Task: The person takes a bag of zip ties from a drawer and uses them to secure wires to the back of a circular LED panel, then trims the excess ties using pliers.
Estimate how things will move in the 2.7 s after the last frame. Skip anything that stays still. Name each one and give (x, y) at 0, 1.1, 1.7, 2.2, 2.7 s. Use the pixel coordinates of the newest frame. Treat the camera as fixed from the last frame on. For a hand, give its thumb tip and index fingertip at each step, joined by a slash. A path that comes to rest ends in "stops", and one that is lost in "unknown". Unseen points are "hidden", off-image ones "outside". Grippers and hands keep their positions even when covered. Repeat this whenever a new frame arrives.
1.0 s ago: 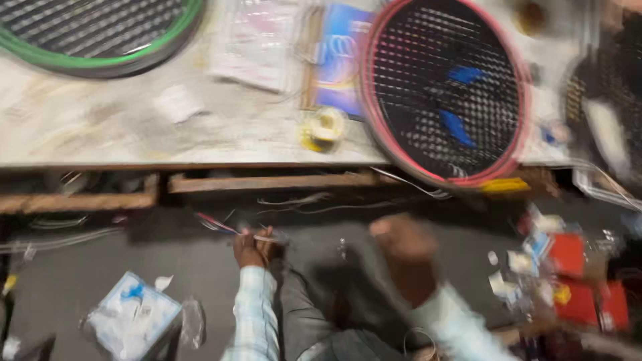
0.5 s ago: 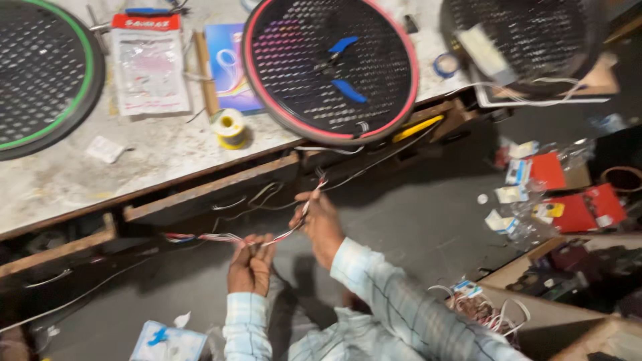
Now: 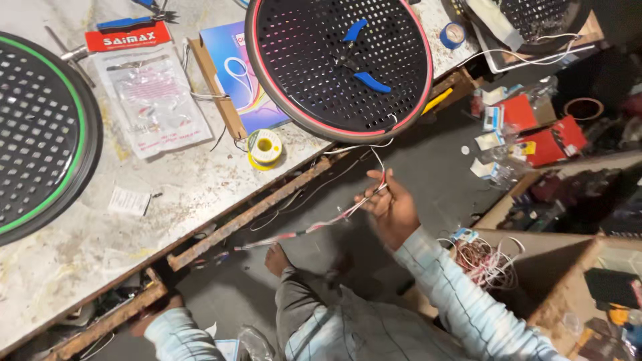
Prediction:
red and white wire bundle: (316, 227) (320, 263) (361, 259) (355, 228) (353, 189)
white panel lead wire: (361, 146) hidden (400, 181) (380, 146) (359, 140)
left hand: (124, 306)/(125, 283) (234, 275)/(233, 285) (401, 184)/(405, 177) (372, 157)/(373, 142) (349, 124)/(344, 115)
right hand: (394, 169)/(372, 173) (390, 245)/(382, 240) (405, 244)/(394, 237) (398, 198)/(385, 191) (375, 152)/(366, 148)

